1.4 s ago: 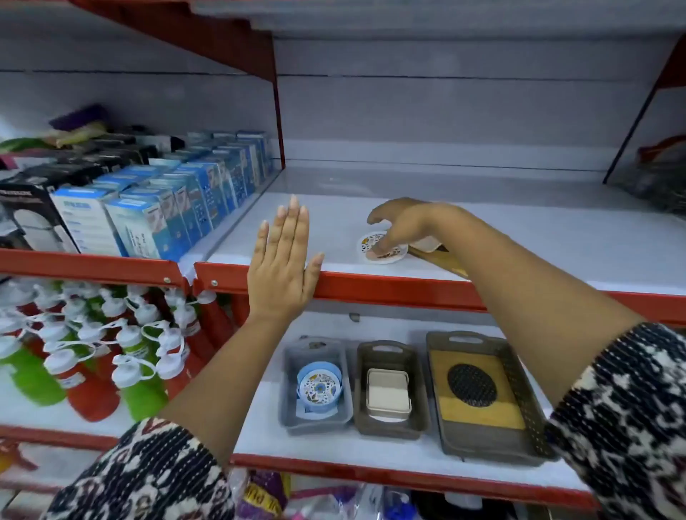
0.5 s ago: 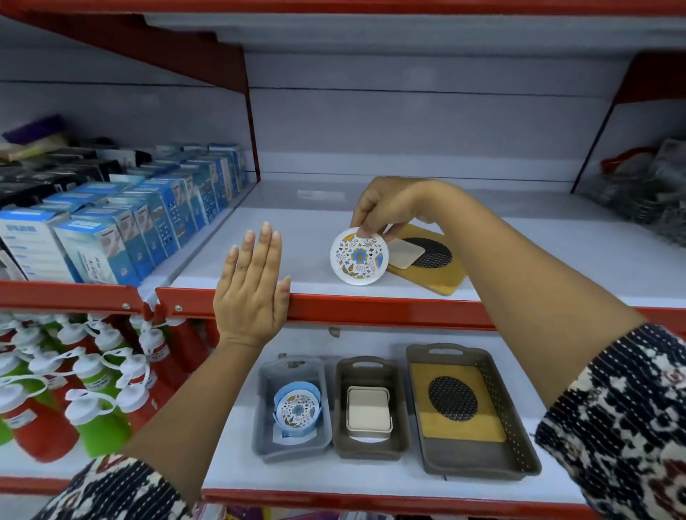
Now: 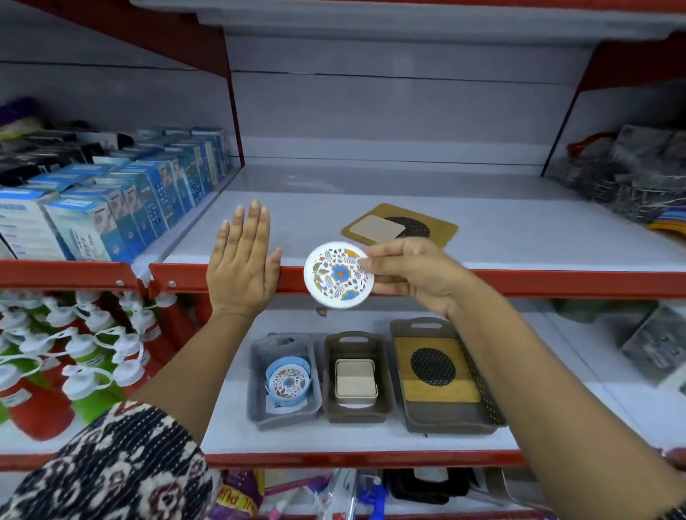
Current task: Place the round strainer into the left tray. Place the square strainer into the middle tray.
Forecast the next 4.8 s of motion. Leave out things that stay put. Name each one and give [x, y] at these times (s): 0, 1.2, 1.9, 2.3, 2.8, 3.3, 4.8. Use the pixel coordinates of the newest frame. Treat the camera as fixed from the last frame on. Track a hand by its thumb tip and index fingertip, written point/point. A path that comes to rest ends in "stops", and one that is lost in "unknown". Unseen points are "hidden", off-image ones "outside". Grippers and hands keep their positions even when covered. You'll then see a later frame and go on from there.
round white patterned strainer: [339, 274] [283, 377] stops
square beige strainer: [377, 228] [377, 228] [377, 228] [377, 228] [369, 226] [370, 223] [357, 372]
right hand: [363, 269]/[357, 262] [292, 375]/[296, 375] [292, 382]/[298, 340] [309, 291]/[320, 237] [355, 239]/[380, 222] [354, 236]/[372, 209] [376, 372]/[371, 364]

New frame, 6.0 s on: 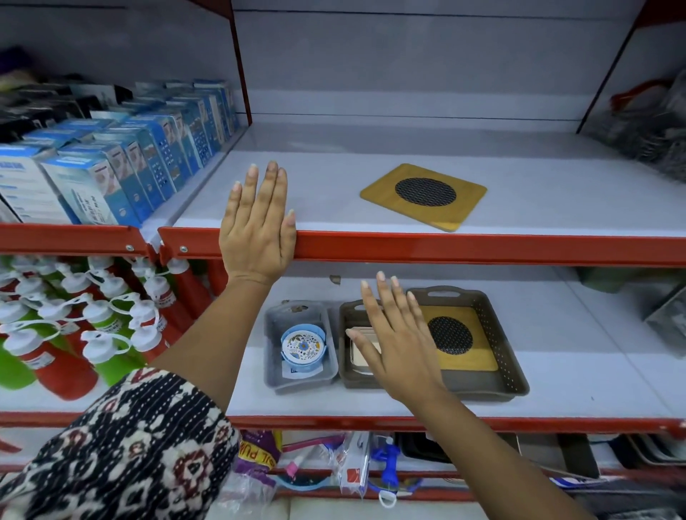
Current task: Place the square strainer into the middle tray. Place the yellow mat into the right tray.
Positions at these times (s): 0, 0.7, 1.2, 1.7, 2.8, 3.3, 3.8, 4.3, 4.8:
yellow mat with black mesh center: [424, 193] [424, 193] [428, 187] [421, 179] [502, 227] [524, 351] [480, 360] [466, 330] [458, 335]
left hand: [285, 206]/[272, 167] [347, 155]/[330, 153] [417, 119]/[387, 155] [379, 109]/[368, 159] [414, 202]/[450, 219] [455, 332]/[485, 348] [429, 346]/[439, 360] [450, 344]/[449, 335] [432, 356]/[434, 351]
right hand: [355, 329]/[369, 283] [452, 153]/[464, 162] [461, 162]/[443, 172] [466, 162]/[466, 168] [592, 227]/[579, 212] [615, 362]/[580, 342] [532, 355]/[526, 355] [491, 352]/[487, 327] [488, 359]/[482, 336]

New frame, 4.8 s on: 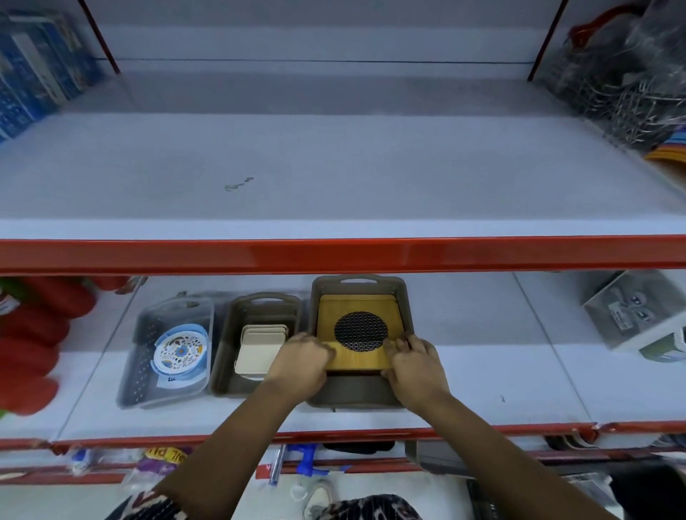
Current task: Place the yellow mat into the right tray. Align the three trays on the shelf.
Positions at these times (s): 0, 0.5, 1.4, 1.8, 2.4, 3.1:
left hand: [319, 363]/[327, 355] [309, 368]/[325, 362] [314, 348]/[345, 375] [303, 349]/[340, 374] [207, 328]/[249, 339] [204, 308]/[255, 340]
right hand: [385, 363]/[386, 334] [391, 376]/[386, 343] [387, 373]/[381, 365] [393, 357]/[386, 370] [291, 324]/[291, 343] [275, 304]/[257, 341]

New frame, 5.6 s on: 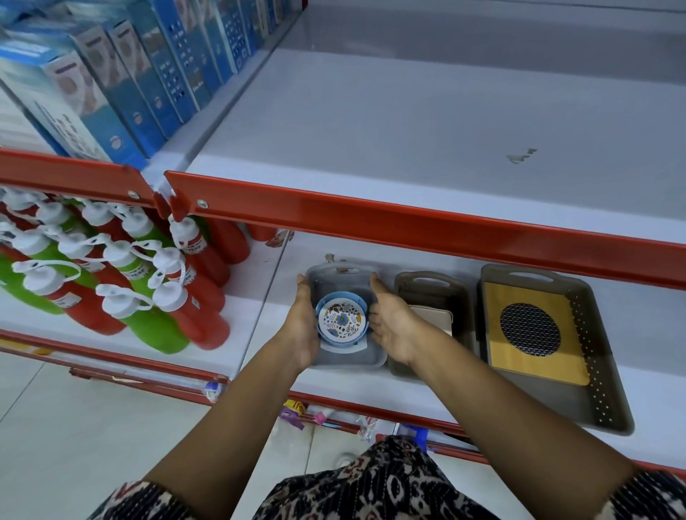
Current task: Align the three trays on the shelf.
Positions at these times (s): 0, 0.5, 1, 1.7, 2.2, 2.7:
small blue-gray tray: [345, 318] [345, 318] [345, 318] [348, 341] [351, 355] [351, 355]
small brown tray: [433, 319] [433, 319] [433, 319] [433, 343] [435, 361] [433, 359]
large brown perforated tray: [549, 346] [549, 346] [549, 346] [549, 346] [549, 346] [549, 368]
left hand: [301, 295]/[334, 305] [303, 273]/[344, 305] [349, 302]/[356, 317] [371, 396]/[380, 389] [385, 428]/[396, 391] [390, 432]/[404, 402]
right hand: [372, 281]/[367, 307] [363, 271]/[349, 308] [382, 301]/[370, 306] [405, 390]/[415, 414] [446, 407]/[441, 380] [483, 422]/[488, 437]

